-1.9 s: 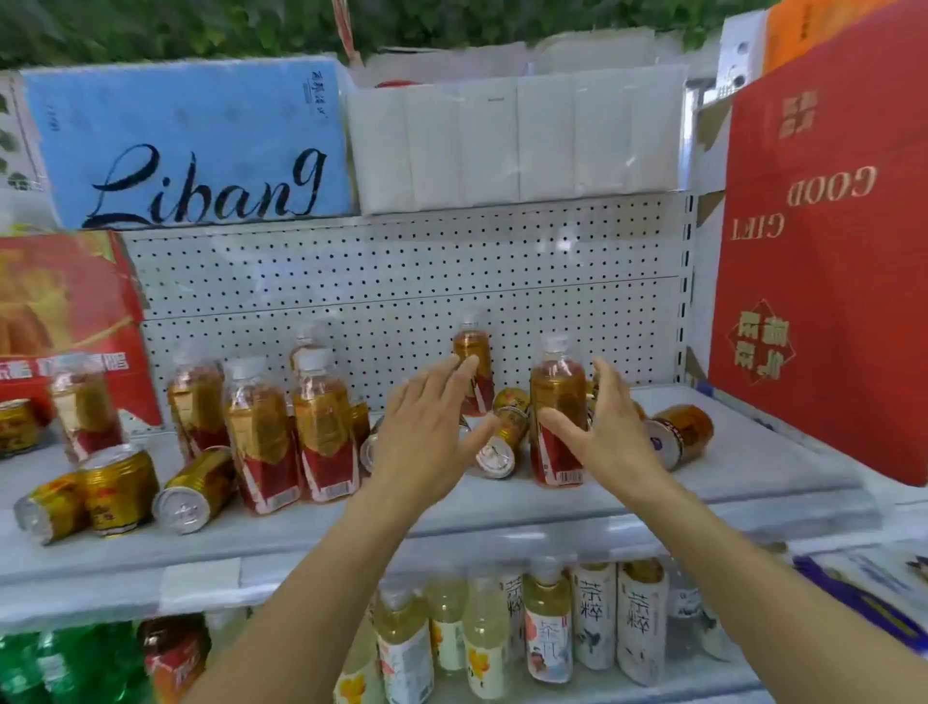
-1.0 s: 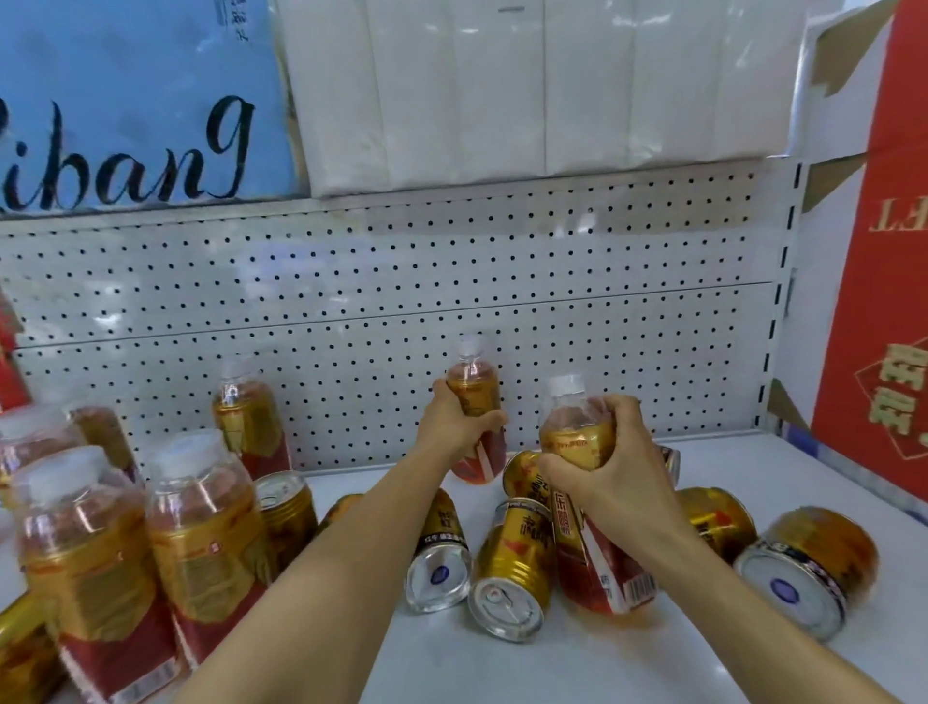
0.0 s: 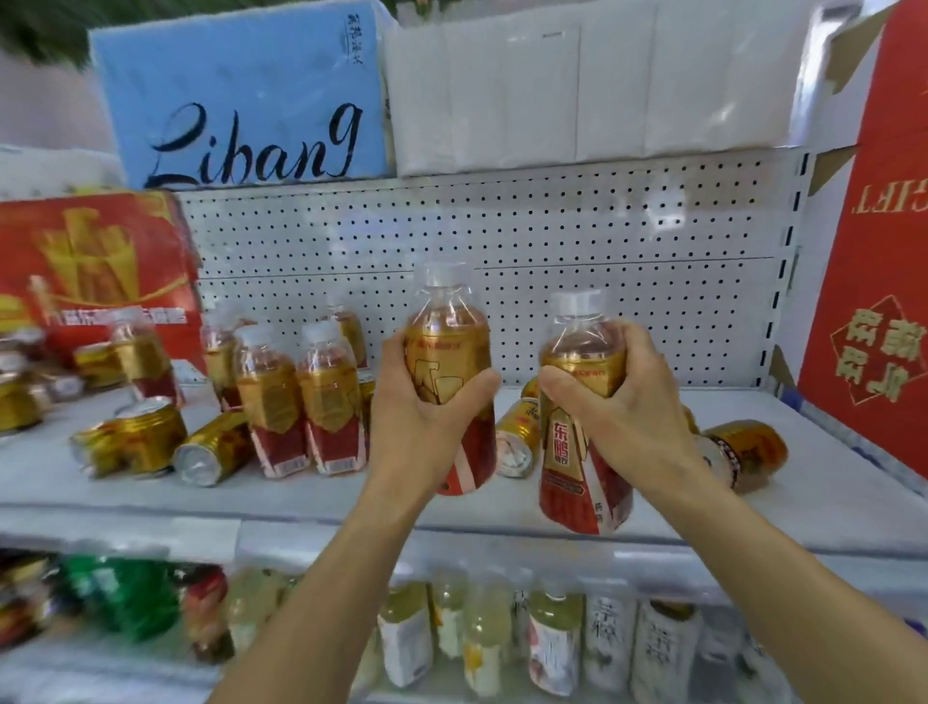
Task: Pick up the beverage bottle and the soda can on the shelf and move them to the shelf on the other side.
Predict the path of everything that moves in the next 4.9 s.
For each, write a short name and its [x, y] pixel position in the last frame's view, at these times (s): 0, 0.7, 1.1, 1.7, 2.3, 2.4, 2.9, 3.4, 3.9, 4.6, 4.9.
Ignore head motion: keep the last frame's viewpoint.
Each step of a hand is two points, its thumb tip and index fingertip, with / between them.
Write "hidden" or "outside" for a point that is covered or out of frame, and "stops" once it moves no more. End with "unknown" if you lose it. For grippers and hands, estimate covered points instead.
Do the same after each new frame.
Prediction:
gold and red drink bottle: [450, 380] outside outside outside outside outside outside outside outside outside outside
gold and red drink bottle: [583, 412] outside outside outside outside outside outside outside outside outside outside
left hand: [495, 371]/[439, 331] outside outside outside outside outside outside outside outside outside outside
right hand: [541, 372]/[583, 332] outside outside outside outside outside outside outside outside outside outside

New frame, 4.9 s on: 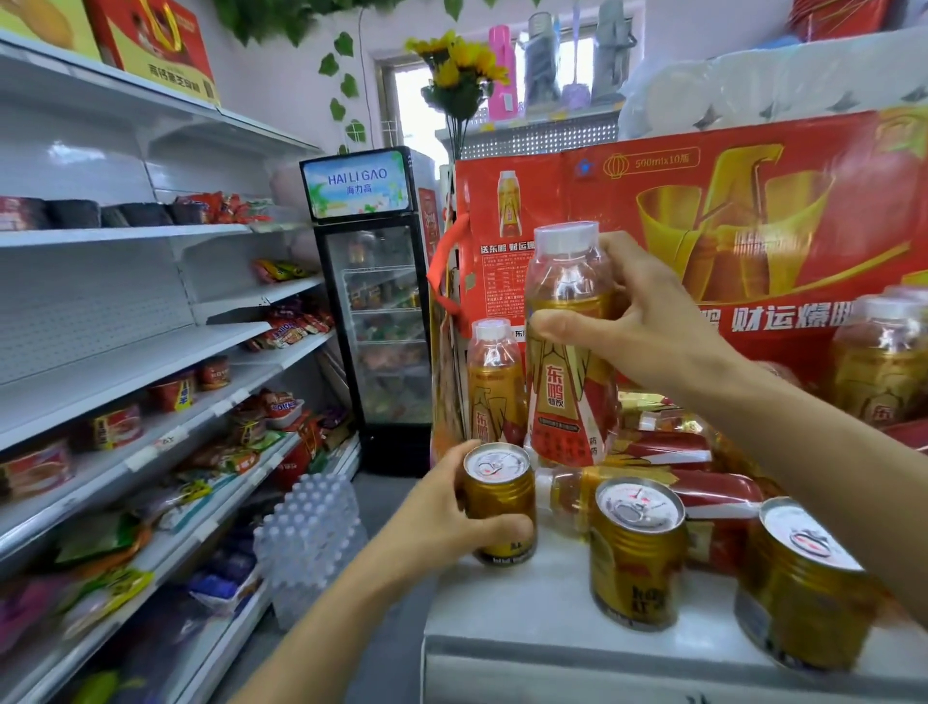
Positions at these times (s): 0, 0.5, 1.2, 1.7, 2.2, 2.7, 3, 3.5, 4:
gold and red drink bottle: [570, 345] [495, 407] [496, 460] [516, 464] [516, 464] [516, 464] [516, 464] hidden hidden
gold Red Bull can: [499, 504] [385, 503] [422, 528] [513, 576] [496, 599] outside outside hidden hidden
gold Red Bull can: [638, 552] [638, 552] [638, 552] [624, 553] [627, 564] outside outside hidden hidden
left hand: [531, 537]/[498, 466] [420, 499]/[388, 460] [466, 536]/[425, 478] [579, 582]/[513, 513] [570, 602]/[496, 535] outside/[768, 597] unknown
right hand: [539, 309]/[562, 250] [473, 382]/[486, 326] [486, 436]/[495, 363] [600, 570]/[620, 448] [592, 583]/[622, 476] outside unknown

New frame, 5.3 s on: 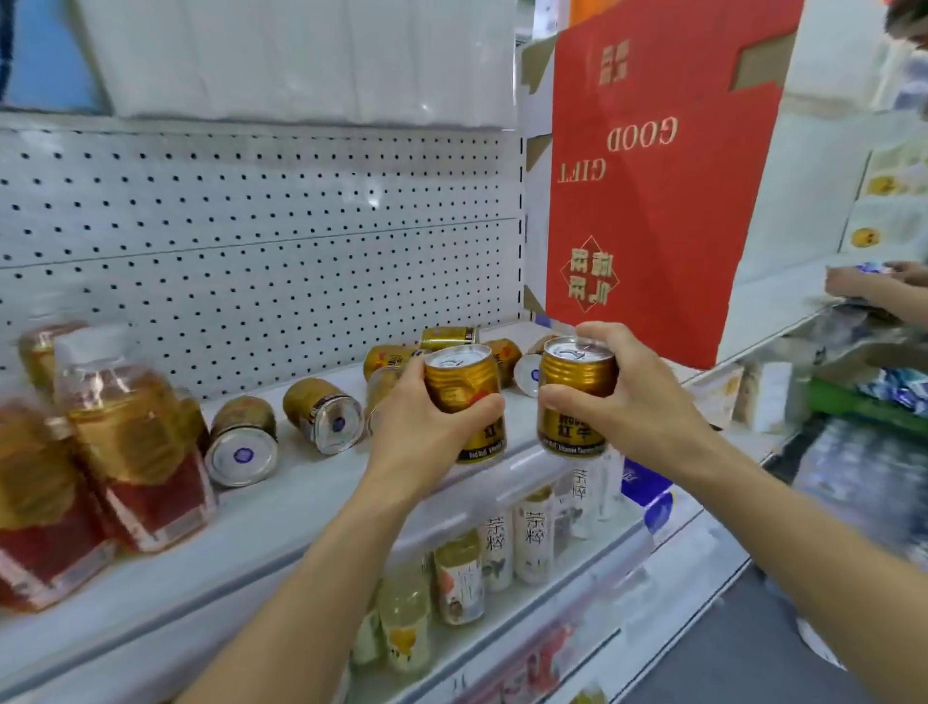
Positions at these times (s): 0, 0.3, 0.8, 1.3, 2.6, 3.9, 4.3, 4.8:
gold Red Bull can: [576, 396] [550, 373] [528, 377] [549, 370] hidden hidden hidden hidden
gold and red drink bottle: [32, 501] [32, 501] [32, 501] [32, 501] [11, 484] hidden hidden hidden
gold and red drink bottle: [138, 440] [138, 440] [138, 440] [138, 440] [139, 442] outside hidden hidden
left hand: [504, 399]/[459, 360] [509, 388]/[468, 352] [503, 387]/[453, 349] [510, 377]/[457, 320] [49, 463]/outside unknown
right hand: [540, 389]/[570, 322] [525, 366]/[548, 315] [505, 381]/[516, 329] [526, 354]/[520, 296] [47, 443]/[141, 341] unknown

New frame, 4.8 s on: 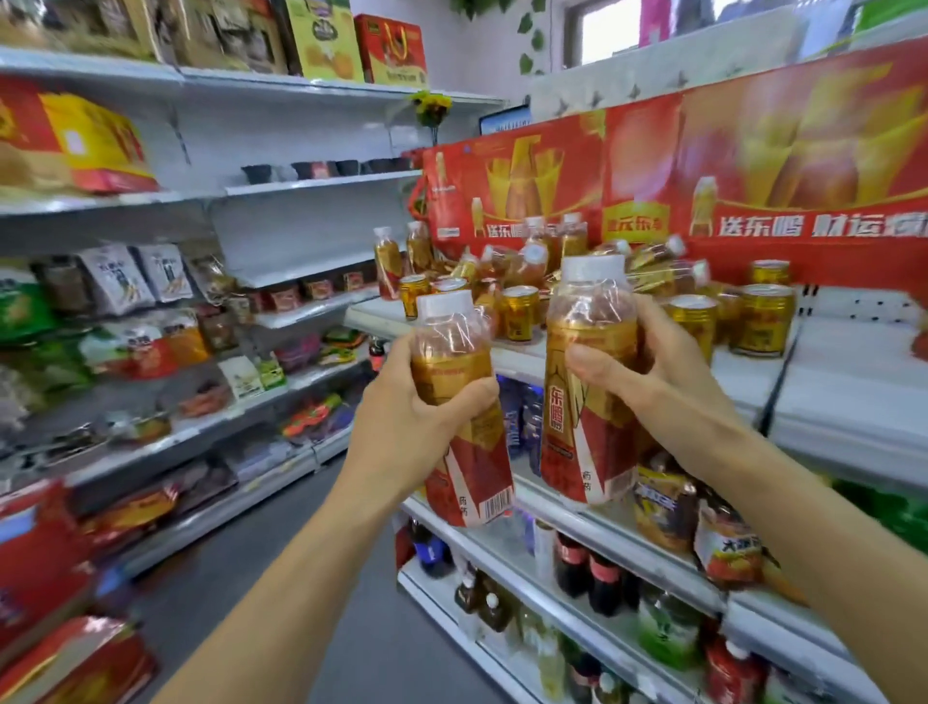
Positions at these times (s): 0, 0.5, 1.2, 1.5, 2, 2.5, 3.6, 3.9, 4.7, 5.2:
gold and red drink bottle: [461, 409] [359, 326] [323, 262] [344, 255] [358, 266] [355, 266] [353, 264] [353, 264] hidden hidden
gold and red drink bottle: [590, 380] [426, 297] [362, 261] [373, 262] [386, 271] [387, 272] [387, 272] [387, 272] hidden hidden
gold Red Bull can: [416, 295] [416, 295] [416, 295] [416, 295] [416, 295] [416, 295] [405, 273] [416, 259] [801, 336] outside
gold Red Bull can: [519, 314] [519, 314] [519, 314] [519, 314] [519, 314] [519, 314] [497, 304] [520, 287] outside outside
left hand: [494, 381]/[452, 334] [380, 313]/[360, 289] [337, 256]/[327, 239] [357, 252]/[346, 236] [371, 261]/[364, 246] [367, 261]/[357, 241] [410, 275]/[408, 254] [413, 255]/[426, 235] [824, 338]/[829, 290] outside
right hand: [563, 345]/[583, 293] [407, 278]/[422, 250] [344, 251]/[365, 232] [357, 256]/[376, 237] [369, 262]/[391, 244] [372, 257]/[390, 226] [425, 275]/[456, 250] [436, 252]/[460, 228] [868, 341]/outside outside

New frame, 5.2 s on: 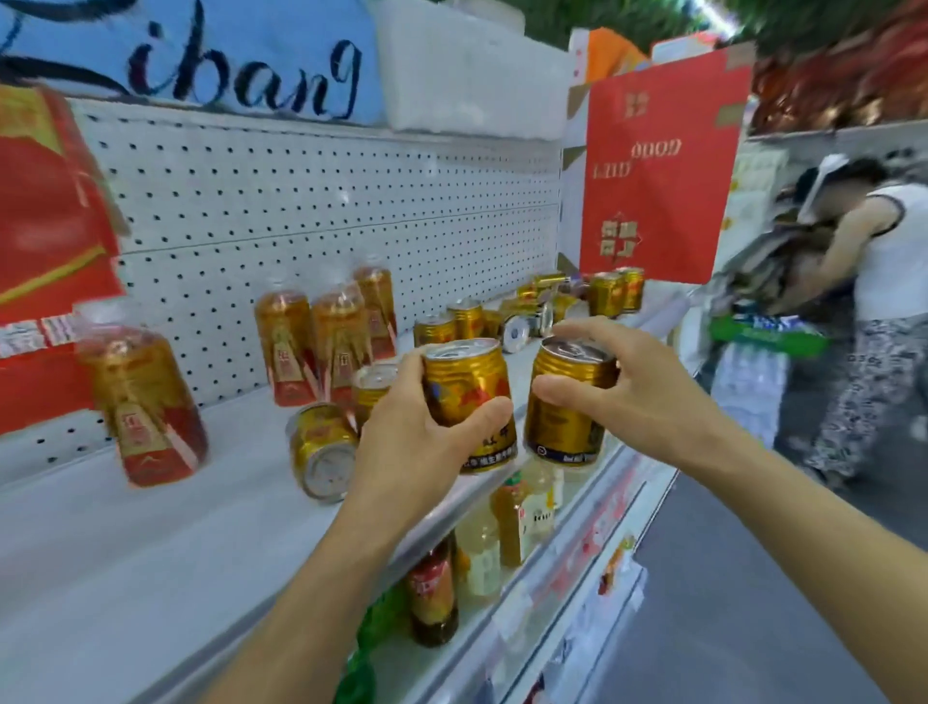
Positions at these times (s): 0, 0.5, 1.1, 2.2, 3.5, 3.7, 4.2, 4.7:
gold Red Bull can: [470, 405] [569, 335] [540, 336] [542, 343] [542, 343] [542, 343] hidden hidden
gold Red Bull can: [570, 399] [641, 321] [580, 318] hidden hidden hidden hidden hidden
gold and red drink bottle: [342, 341] [342, 341] [342, 341] [342, 341] [375, 262] [399, 234] [377, 388] hidden
gold and red drink bottle: [376, 308] [376, 308] [376, 308] [376, 308] [409, 234] [448, 219] [481, 303] hidden
left hand: [508, 399]/[465, 354] [600, 326]/[561, 300] [571, 326]/[527, 305] [415, 285]/[335, 245] [410, 233]/[356, 212] [438, 198]/[370, 162] [427, 303]/[341, 274] unknown
right hand: [534, 379]/[544, 329] [631, 303]/[628, 276] [579, 309]/[564, 282] [447, 249]/[434, 217] [403, 221]/[407, 194] [442, 193]/[441, 173] [482, 263]/[463, 239] unknown

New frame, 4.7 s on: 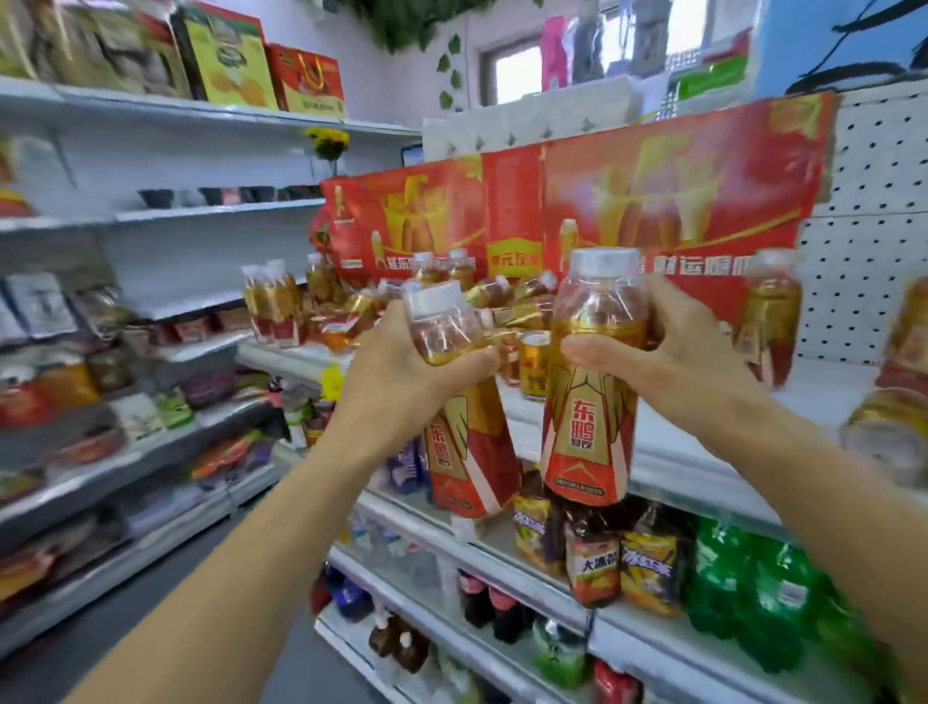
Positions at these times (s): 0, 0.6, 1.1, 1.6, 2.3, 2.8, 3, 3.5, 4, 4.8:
gold and red drink bottle: [463, 399] [256, 353] [276, 306] [302, 311] [310, 313] [305, 312] [304, 310] [304, 310] [304, 310] hidden
gold and red drink bottle: [594, 377] [327, 324] [305, 290] [321, 311] [335, 313] [332, 315] [333, 314] [333, 314] [333, 314] hidden
left hand: [498, 349]/[453, 312] [266, 320]/[248, 300] [285, 285]/[263, 272] [304, 291]/[289, 274] [307, 295]/[294, 276] [298, 304]/[276, 265] [292, 304]/[275, 263] [361, 329]/[364, 296] [513, 353]/[511, 307] [543, 340]/[553, 312]
right hand: [565, 346]/[591, 308] [306, 304]/[328, 276] [285, 274]/[309, 259] [301, 295]/[323, 280] [315, 298]/[342, 280] [312, 305]/[342, 274] [310, 302]/[334, 265] [385, 324]/[397, 310] [561, 325]/[577, 295] [585, 321]/[621, 306]

